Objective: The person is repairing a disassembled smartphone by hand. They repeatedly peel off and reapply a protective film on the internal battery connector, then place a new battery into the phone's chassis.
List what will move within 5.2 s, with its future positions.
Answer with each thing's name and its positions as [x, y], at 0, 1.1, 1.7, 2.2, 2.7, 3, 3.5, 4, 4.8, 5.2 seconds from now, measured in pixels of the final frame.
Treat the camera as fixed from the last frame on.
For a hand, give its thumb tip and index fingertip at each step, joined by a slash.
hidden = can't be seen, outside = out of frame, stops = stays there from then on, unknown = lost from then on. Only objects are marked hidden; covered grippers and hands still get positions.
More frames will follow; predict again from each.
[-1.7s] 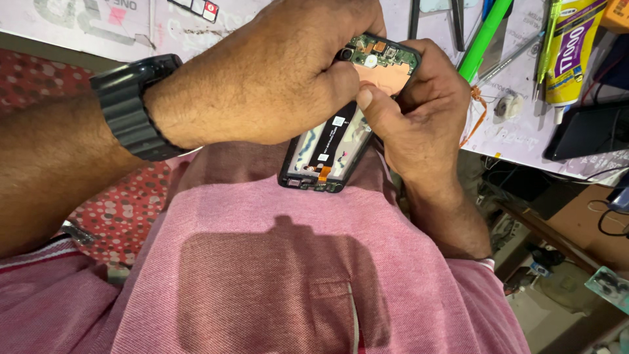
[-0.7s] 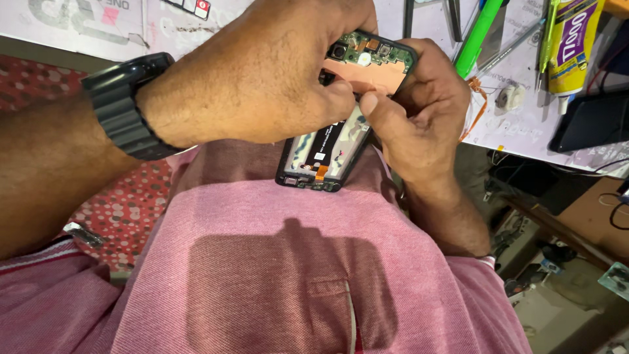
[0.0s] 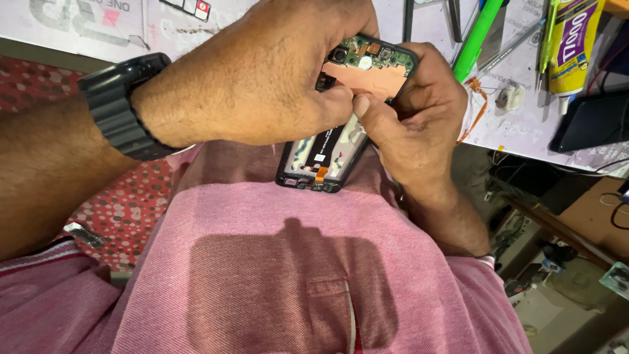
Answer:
left hand: [350, 94]/[352, 64] [354, 94]/[356, 54] [363, 81]/[348, 71] [341, 64]/[356, 50] [313, 86]/[362, 36] [332, 88]/[350, 42] [328, 82]/[350, 42] [332, 79]/[355, 37] [328, 82]/[360, 43] [318, 82]/[359, 52]
right hand: [362, 94]/[379, 65] [360, 88]/[377, 68] [375, 97]/[382, 62] [360, 84]/[374, 67] [351, 98]/[373, 68] [348, 95]/[373, 67] [356, 85]/[371, 69] [353, 85]/[372, 68] [355, 92]/[377, 73] [356, 94]/[378, 79]

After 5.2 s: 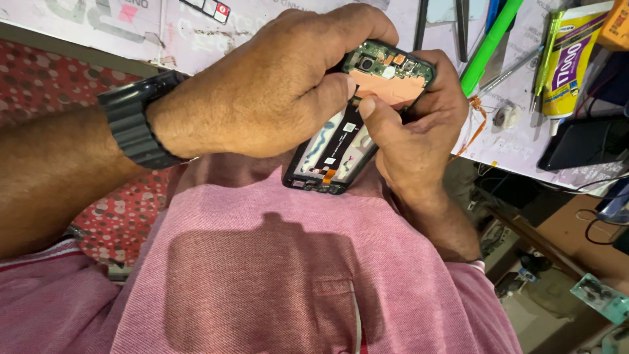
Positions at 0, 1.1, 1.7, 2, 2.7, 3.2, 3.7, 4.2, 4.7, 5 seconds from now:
opened smartphone chassis: [358, 117] [356, 115] [355, 115] [354, 114] [354, 112] [355, 108] [353, 106] [354, 107] [392, 79] [398, 63]
left hand: [336, 81]/[380, 53] [341, 81]/[377, 51] [353, 94]/[373, 55] [359, 91]/[379, 45] [354, 84]/[371, 47] [365, 80]/[379, 42] [358, 75]/[378, 38] [344, 76]/[364, 45] [347, 111]/[373, 61] [346, 97]/[388, 38]
right hand: [370, 94]/[392, 80] [365, 94]/[390, 78] [366, 93]/[390, 74] [365, 93]/[389, 75] [367, 91]/[382, 72] [373, 91]/[387, 66] [372, 88]/[384, 64] [373, 89]/[384, 64] [426, 60]/[435, 28] [389, 85]/outside

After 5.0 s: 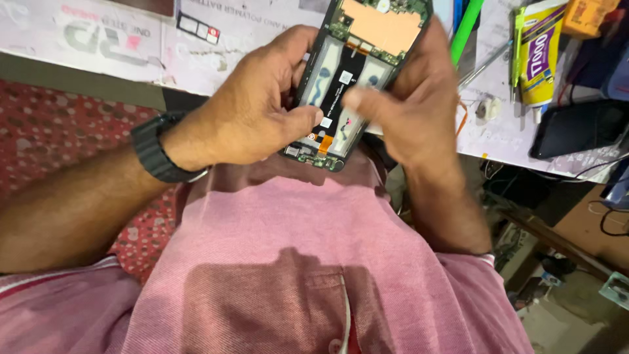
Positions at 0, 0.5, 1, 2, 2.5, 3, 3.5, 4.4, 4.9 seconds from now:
opened smartphone chassis: [354, 75] [361, 67] [357, 60] [362, 61] [345, 60] [333, 57] [335, 51] [367, 53] [372, 57]
left hand: [314, 109]/[343, 54] [318, 101]/[347, 32] [310, 102]/[332, 34] [317, 104]/[337, 31] [318, 72]/[322, 59] [324, 78]/[327, 50] [315, 80]/[318, 57] [326, 106]/[341, 18] [333, 113]/[347, 27]
right hand: [345, 95]/[384, 13] [339, 84]/[366, 27] [343, 66]/[364, 30] [350, 62]/[365, 28] [320, 93]/[345, 22] [326, 109]/[338, 25] [327, 103]/[338, 33] [359, 59]/[373, 16] [358, 54]/[377, 22]

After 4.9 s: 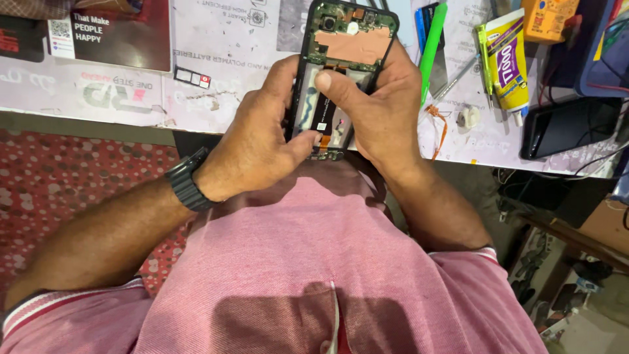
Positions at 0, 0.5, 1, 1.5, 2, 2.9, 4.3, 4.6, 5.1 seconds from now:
opened smartphone chassis: [338, 81] [320, 114] [310, 117] [307, 120] stops
left hand: [312, 132]/[312, 59] [302, 88]/[302, 50] [304, 101]/[288, 65] [302, 104]/[283, 77] [295, 103]/[287, 74] [279, 113]/[285, 84] [292, 102]/[284, 79] stops
right hand: [324, 80]/[337, 52] [310, 110]/[319, 81] [321, 108]/[316, 92] [320, 112]/[314, 96] [314, 114]/[316, 103] [323, 111]/[314, 98] [313, 108]/[311, 97] stops

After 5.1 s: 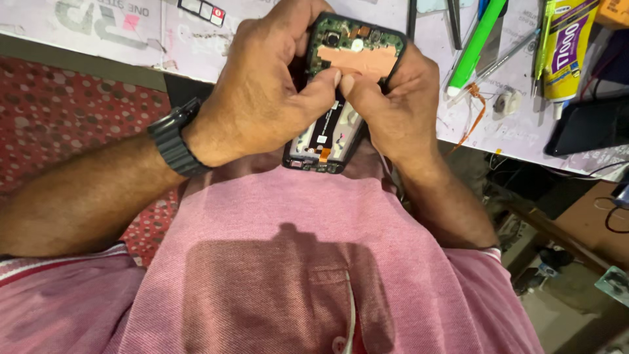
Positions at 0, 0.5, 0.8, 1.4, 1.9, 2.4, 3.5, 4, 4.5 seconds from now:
opened smartphone chassis: [342, 94] [347, 91] [351, 91] [367, 66] [367, 52] [392, 9] [376, 21] [366, 38] [369, 41]
left hand: [337, 67]/[328, 37] [335, 64]/[342, 45] [341, 62]/[336, 53] [352, 55]/[344, 45] [356, 44]/[347, 30] [354, 59]/outside [354, 31]/outside outside outside
right hand: [349, 78]/[348, 65] [354, 75]/[351, 55] [331, 83]/[354, 47] [358, 76]/[376, 45] [353, 80]/[384, 5] [380, 44]/outside [377, 32]/outside [386, 17]/outside [389, 9]/outside

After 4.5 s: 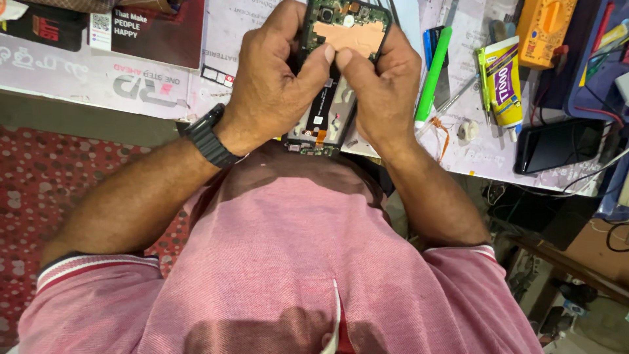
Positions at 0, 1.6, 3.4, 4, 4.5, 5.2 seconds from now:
opened smartphone chassis: [334, 75] [329, 72] [307, 27] [311, 35] [319, 33] [322, 35]
phone battery with white label: hidden hidden outside [390, 58] [392, 61] [377, 48]
right hand: [345, 54]/[345, 33] [321, 102]/[330, 46] outside [408, 55]/[412, 65] [421, 63]/[429, 58] [383, 79]/[424, 27]

